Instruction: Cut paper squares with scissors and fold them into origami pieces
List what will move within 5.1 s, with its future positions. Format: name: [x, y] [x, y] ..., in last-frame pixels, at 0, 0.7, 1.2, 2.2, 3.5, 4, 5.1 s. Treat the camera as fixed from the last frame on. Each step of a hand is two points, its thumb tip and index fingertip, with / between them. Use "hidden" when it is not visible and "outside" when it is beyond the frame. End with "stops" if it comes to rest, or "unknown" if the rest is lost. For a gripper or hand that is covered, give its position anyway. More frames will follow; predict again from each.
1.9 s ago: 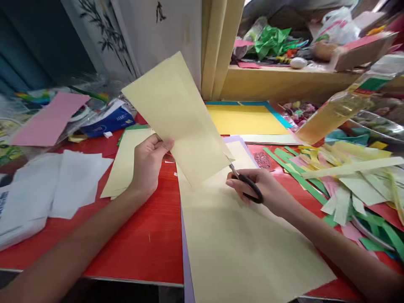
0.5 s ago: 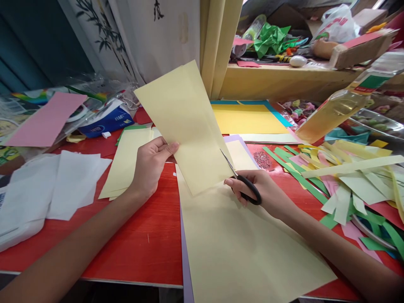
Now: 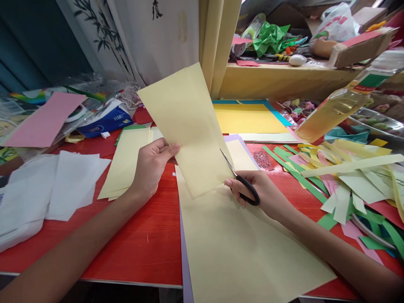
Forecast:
black-handled scissors: [239, 179] [240, 179] [240, 179] [241, 178] [244, 177] [245, 177] [248, 174]
creased pale yellow paper sheet: [189, 127] [194, 134] [197, 139] [203, 146] [211, 152] [213, 154] [219, 165]
folded pale yellow paper sheet: [187, 127] [192, 134] [196, 139] [202, 146] [210, 152] [212, 154] [218, 165]
left hand: [181, 143]/[185, 139] [185, 146]/[189, 142] [188, 149]/[191, 145] [193, 152]/[196, 150] [198, 160]/[203, 155] [201, 161]/[206, 158] [206, 168]/[208, 170]
right hand: [226, 182]/[244, 197] [225, 181]/[244, 196] [226, 180]/[241, 196] [228, 180]/[238, 195] [228, 178]/[242, 191] [229, 178]/[238, 190] [234, 175]/[238, 186]

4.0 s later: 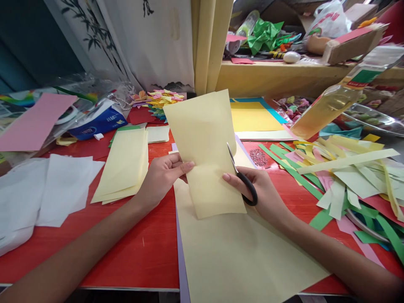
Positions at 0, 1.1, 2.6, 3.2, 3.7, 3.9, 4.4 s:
black-handled scissors: [241, 176] [244, 173] [247, 170] [249, 169] [252, 169] stops
creased pale yellow paper sheet: [208, 154] [214, 165] [220, 177] [222, 181] [223, 184] [225, 188] [227, 192]
folded pale yellow paper sheet: [207, 154] [213, 165] [219, 177] [221, 181] [223, 184] [224, 188] [226, 192]
left hand: [196, 161]/[201, 158] [201, 168]/[203, 170] [206, 177]/[210, 172] [209, 179]/[211, 174] [210, 181]/[213, 175] [211, 183]/[213, 180] [213, 186]/[218, 183]
right hand: [224, 178]/[233, 190] [229, 174]/[234, 185] [231, 172]/[237, 182] [231, 172]/[248, 183] [234, 168]/[242, 181] [233, 167]/[251, 182] [238, 165]/[241, 178]

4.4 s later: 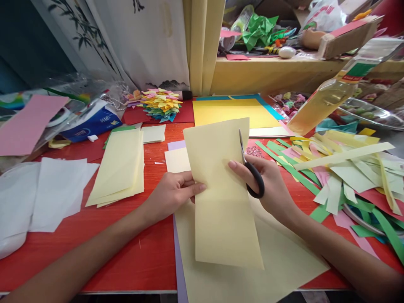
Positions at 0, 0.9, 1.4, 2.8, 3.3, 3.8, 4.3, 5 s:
black-handled scissors: [248, 167] [251, 164] [250, 163] [215, 197] [215, 197] [215, 197] [216, 205] [172, 150]
creased pale yellow paper sheet: [223, 191] [225, 200] [224, 197] [187, 166] [196, 168] [202, 169] [234, 155] [234, 191]
folded pale yellow paper sheet: [222, 191] [225, 200] [224, 197] [185, 165] [193, 167] [200, 168] [232, 153] [215, 173]
pale yellow paper strip: hidden hidden hidden [241, 191] [257, 184] [332, 179] stops
left hand: [209, 186]/[214, 182] [210, 191]/[216, 191] [210, 189]/[216, 185] [173, 153]/[180, 152] [182, 156]/[188, 153] [189, 161]/[197, 159] [215, 223]/[224, 194] [179, 159]/[183, 153]
right hand: [232, 164]/[236, 177] [234, 160]/[239, 177] [235, 160]/[241, 178] [219, 144]/[222, 142] [252, 138]/[255, 140] [281, 126]/[280, 129] [236, 146]/[228, 149] [226, 159]/[227, 168]

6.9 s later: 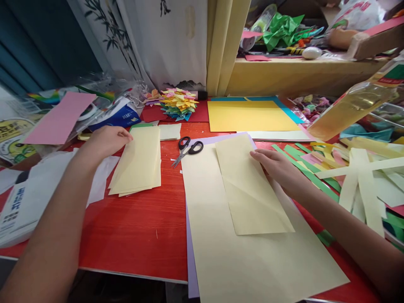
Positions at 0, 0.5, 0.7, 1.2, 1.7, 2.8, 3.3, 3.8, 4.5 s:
creased pale yellow paper sheet: [252, 185] [247, 200] [252, 201] [256, 202] [230, 222] [227, 225] [225, 172] [269, 195] [246, 241]
left hand: [136, 137]/[135, 140] [204, 161]/[210, 146] [202, 161]/[211, 147] [204, 164]/[208, 163] [198, 164]/[201, 167] [205, 170]/[206, 162] [186, 147]/[188, 134] [219, 212]/[231, 207] [231, 185]/[230, 172]
right hand: [251, 152]/[246, 162] [242, 162]/[234, 168] [243, 163]/[234, 169] [243, 161]/[240, 173] [246, 154]/[232, 169] [249, 149]/[234, 168] [250, 160]/[253, 163] unknown

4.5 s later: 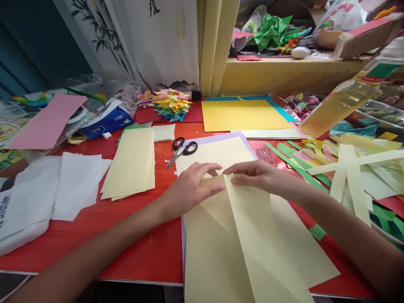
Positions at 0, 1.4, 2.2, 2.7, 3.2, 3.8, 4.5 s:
creased pale yellow paper sheet: [240, 240] [232, 244] [240, 235] [237, 224] [241, 218] stops
left hand: [225, 185]/[224, 171] [220, 184]/[223, 190] [212, 175]/[214, 178] [192, 164]/[193, 167] [193, 163]/[187, 168] [197, 161]/[191, 170] [204, 162]/[200, 164]
right hand: [233, 178]/[224, 178] [226, 188]/[222, 195] [228, 175]/[220, 170] [223, 176]/[218, 159] [225, 172]/[220, 157] stops

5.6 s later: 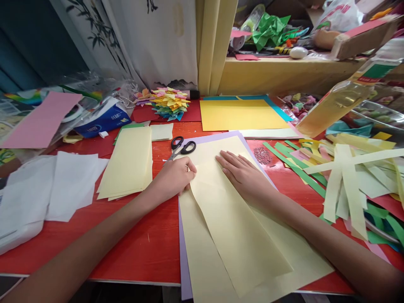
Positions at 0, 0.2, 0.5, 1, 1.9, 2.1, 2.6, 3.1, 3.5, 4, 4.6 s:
creased pale yellow paper sheet: [243, 215] [241, 214] [232, 200] [235, 199] [234, 200] [230, 199] [233, 200] [234, 201] [234, 201] [235, 201] [224, 185]
left hand: [194, 174]/[194, 176] [193, 168]/[192, 169] [191, 162]/[191, 161] [193, 170]/[196, 167] [193, 169]/[195, 167] [192, 162]/[193, 163] [195, 169]/[194, 172] [197, 170]/[196, 175] [197, 170]/[196, 175] [197, 171]/[196, 176] [194, 165]/[193, 165]

